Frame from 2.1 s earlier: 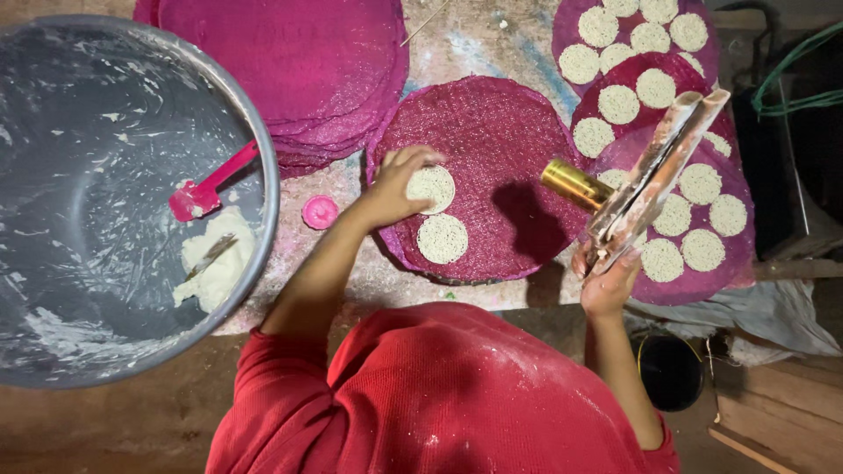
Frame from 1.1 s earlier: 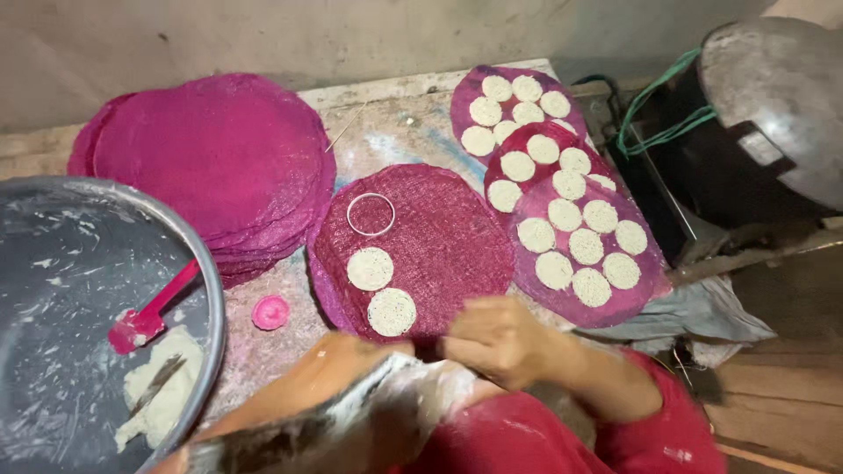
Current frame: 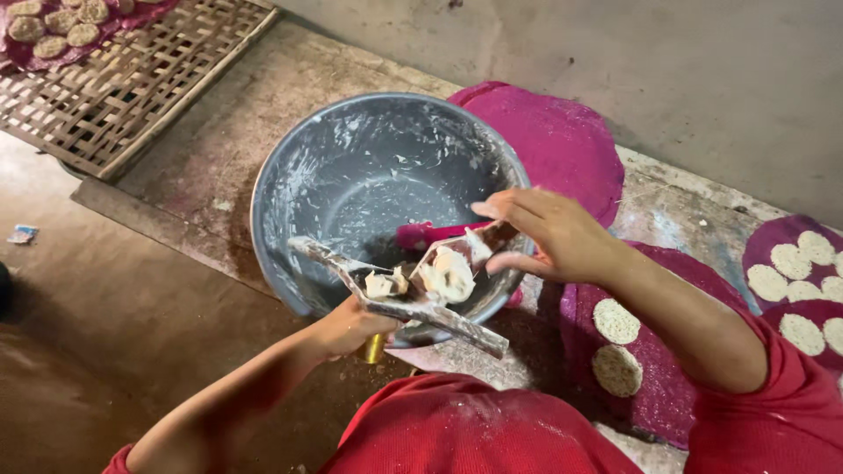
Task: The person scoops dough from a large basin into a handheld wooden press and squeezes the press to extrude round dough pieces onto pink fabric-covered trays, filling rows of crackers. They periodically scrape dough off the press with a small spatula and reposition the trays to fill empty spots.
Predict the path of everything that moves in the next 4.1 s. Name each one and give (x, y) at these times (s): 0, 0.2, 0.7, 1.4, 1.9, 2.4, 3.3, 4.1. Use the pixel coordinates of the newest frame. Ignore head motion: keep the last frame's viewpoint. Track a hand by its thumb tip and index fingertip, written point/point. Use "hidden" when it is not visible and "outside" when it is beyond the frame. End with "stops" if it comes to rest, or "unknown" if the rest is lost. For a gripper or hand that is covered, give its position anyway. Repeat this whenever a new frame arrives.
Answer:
wooden dough press with brass nozzle: (408, 290) (395, 292) (373, 238) (350, 263) (328, 275) (328, 275) (394, 270) (346, 229)
flat wooden dough spatula: (426, 295) (426, 295) (426, 295) (426, 295) (422, 297) (418, 300) (438, 277) (403, 248)
left hand: (395, 325)/(406, 316) (387, 321)/(392, 317) (393, 272)/(391, 253) (370, 269)/(342, 232) (350, 263)/(305, 234) (355, 265)/(306, 238) (423, 282)/(419, 254) (368, 231)/(342, 202)
right hand: (497, 266)/(484, 212) (467, 250)/(443, 234) (436, 226)/(444, 206) (444, 275)/(396, 258) (449, 259)/(443, 252) (447, 300)/(448, 298) (477, 279)/(473, 270) (437, 265)/(418, 241)

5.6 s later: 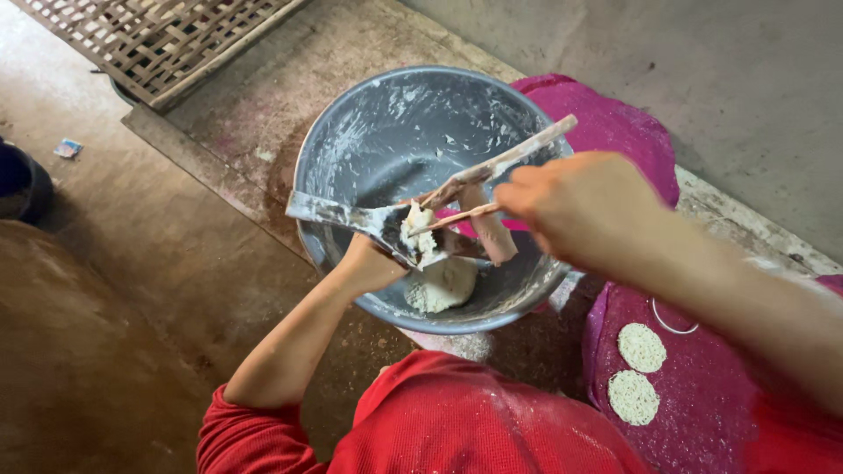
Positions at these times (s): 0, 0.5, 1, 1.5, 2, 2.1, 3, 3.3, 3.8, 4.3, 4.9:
wooden dough press with brass nozzle: (408, 224) (389, 215) (379, 204) (365, 182) (500, 263) (560, 309) (737, 414) outside outside outside (710, 385)
thin white ring mold: (676, 313) (676, 313) (676, 313) (676, 313) (676, 313) (676, 313) (676, 313) (676, 313) (676, 313) (629, 354) (631, 355)
dark magenta round mesh tray: (685, 375) (685, 375) (685, 375) (685, 375) (685, 375) (685, 375) (685, 375) (649, 374) (692, 376) (709, 368) (709, 368)
flat wooden dough spatula: (464, 216) (443, 218) (407, 194) (420, 219) (430, 276) (432, 287) stops
left hand: (429, 249)/(428, 213) (416, 233)/(402, 179) (394, 209)/(373, 167) (381, 191)/(358, 157) (467, 300)/(487, 278) (516, 348)/(532, 326) (672, 384)/(711, 340) (603, 297)/(594, 294) (602, 373)/(590, 317) (614, 395)/(618, 378) (664, 266)/(681, 274)
right hand: (536, 216)/(527, 212) (517, 229)/(515, 227) (454, 226)/(443, 208) (446, 241)/(435, 216) (601, 259)/(536, 186) (678, 291)/(585, 228) outside/(710, 445) outside outside outside (772, 435)/(713, 456)

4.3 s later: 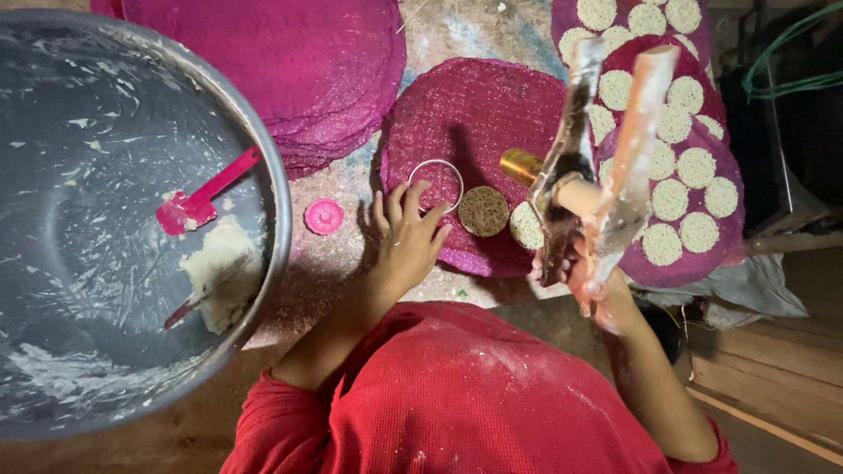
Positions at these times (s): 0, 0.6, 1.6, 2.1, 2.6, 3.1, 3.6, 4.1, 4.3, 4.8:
wooden dough press with brass nozzle: (589, 195) (488, 178) (447, 145) (453, 140) (455, 139) (586, 105) (533, 117) (438, 100) (444, 113) (431, 95)
thin white ring mold: (436, 187) (436, 188) (436, 188) (436, 188) (436, 188) (441, 179) (436, 132) stops
left hand: (449, 229)/(446, 210) (375, 94)/(394, 92) (327, 72)/(350, 80) (358, 73)/(370, 81) (364, 72)/(391, 68) (447, 208)/(434, 128) (451, 103)/(437, 72) (309, 37)/(348, 57) (324, 56)/(361, 79) (317, 29)/(352, 52)
right hand: (595, 284)/(554, 229) (555, 181)/(535, 223) (488, 161)/(495, 187) (505, 155)/(523, 197) (501, 175)/(486, 176) (634, 159)/(573, 160) (589, 151)/(537, 176) (484, 102)/(509, 147) (487, 115)/(517, 161) (475, 103)/(495, 135)

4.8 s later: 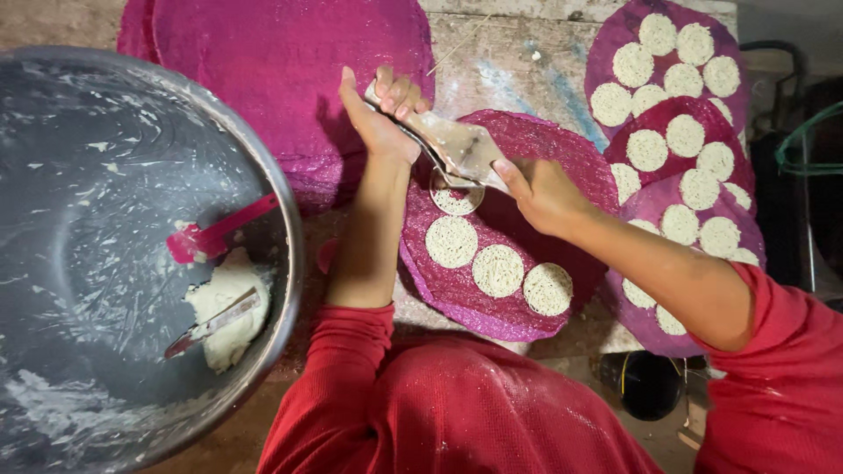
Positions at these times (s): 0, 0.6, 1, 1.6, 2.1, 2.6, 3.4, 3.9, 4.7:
wooden dough press with brass nozzle: (454, 149) (487, 145) (497, 133) (602, 148) (673, 205) (487, 411) (184, 348) (15, 387) (9, 395)
thin white ring mold: (457, 188) (457, 188) (457, 188) (456, 185) (489, 146) (485, 136) stops
flat wooden dough spatula: (212, 324) (212, 324) (212, 324) (212, 324) (212, 324) (212, 324) (218, 303) (222, 291) (257, 310)
left hand: (345, 73)/(378, 100) (377, 67)/(413, 86) (414, 108)/(435, 125) (467, 208)/(422, 139) (494, 176)/(478, 93) (497, 456)/(536, 396) (152, 421)/(181, 390) (71, 357)/outside (58, 363)/outside
right hand: (499, 164)/(516, 193) (530, 152)/(549, 192) (548, 155)/(547, 191) (624, 197)/(582, 219) (667, 271)/(618, 264) (572, 406)/(593, 357) (220, 220)/(194, 237) (225, 285)/(231, 263) (284, 305)/(280, 297)

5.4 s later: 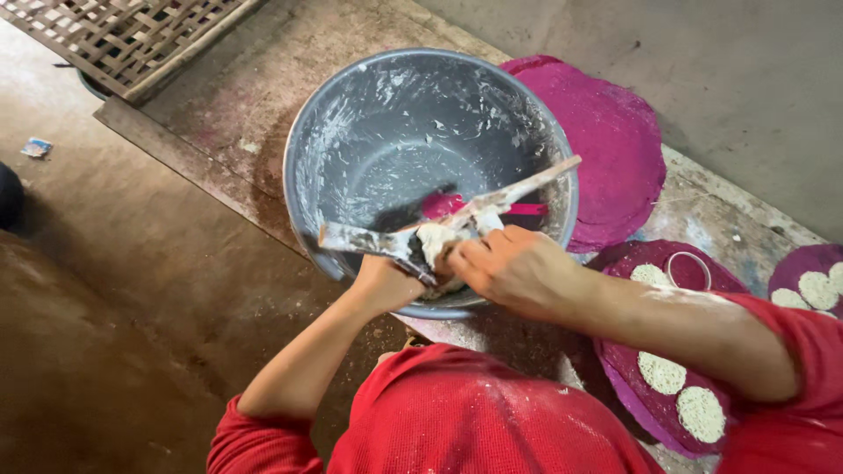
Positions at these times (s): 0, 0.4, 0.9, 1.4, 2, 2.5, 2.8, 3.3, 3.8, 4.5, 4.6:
wooden dough press with brass nozzle: (428, 241) (415, 226) (378, 185) (373, 171) (398, 226) (393, 214) (390, 209) (347, 164) (323, 144) (554, 334) (574, 379)
flat wooden dough spatula: (450, 250) (439, 236) (432, 215) (432, 224) (436, 215) (440, 206) (425, 220) (402, 204) (420, 244) (417, 271) (417, 271)
left hand: (456, 268)/(451, 229) (434, 243)/(424, 191) (391, 199)/(371, 163) (385, 180)/(351, 130) (424, 244)/(419, 208) (416, 232)/(418, 192) (401, 228)/(388, 191) (369, 179)/(350, 137) (346, 162)/(319, 131) (543, 355)/(540, 327) (568, 387)/(580, 361)
right hand: (472, 272)/(462, 256) (467, 245)/(467, 237) (458, 244)/(445, 217) (463, 244)/(450, 223) (438, 243)/(437, 232) (498, 205)/(470, 191) (471, 232)/(463, 223) (456, 242)/(440, 221) (456, 255)/(442, 240) (647, 408)/(653, 343) (623, 443)/(643, 412)

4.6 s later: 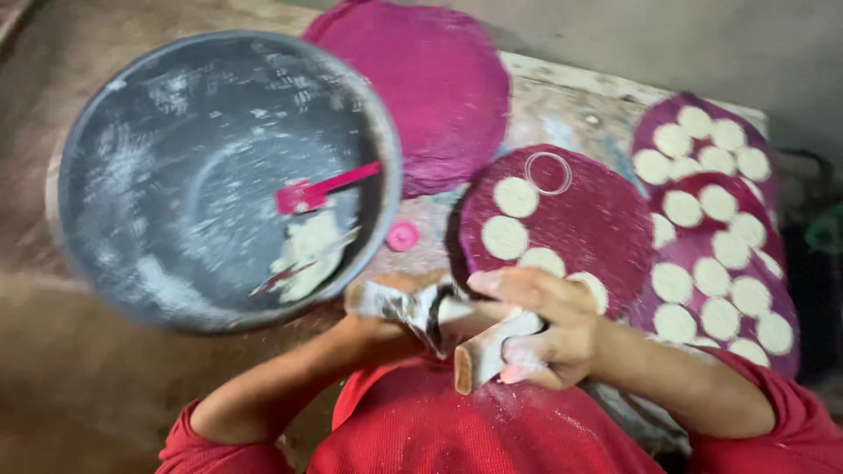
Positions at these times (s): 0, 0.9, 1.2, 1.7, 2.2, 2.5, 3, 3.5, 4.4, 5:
wooden dough press with brass nozzle: (454, 323) (707, 314) (696, 298) (652, 275) (654, 279) (563, 273) (533, 234) (530, 233) (520, 223) (578, 235)
thin white ring mold: (548, 172) (548, 172) (548, 172) (548, 172) (496, 243) (493, 247) stops
dark magenta round mesh tray: (556, 237) (546, 245) (541, 253) (542, 258) stops
left hand: (460, 330)/(463, 299) (506, 168)/(504, 172) (460, 210)/(463, 200) (454, 282)/(449, 248) (476, 271)/(476, 269) (503, 204)/(510, 180) (447, 154)/(465, 157) (446, 168)/(466, 171) (452, 149)/(466, 156) (486, 256)/(490, 197)
right hand: (508, 367)/(513, 332) (654, 383)/(690, 328) (655, 373)/(659, 321) (629, 350)/(617, 291) (633, 365)/(624, 291) (608, 321)/(558, 300) (591, 257)/(576, 300) (570, 257)/(577, 296) (559, 246)/(558, 282) (600, 296)/(566, 282)

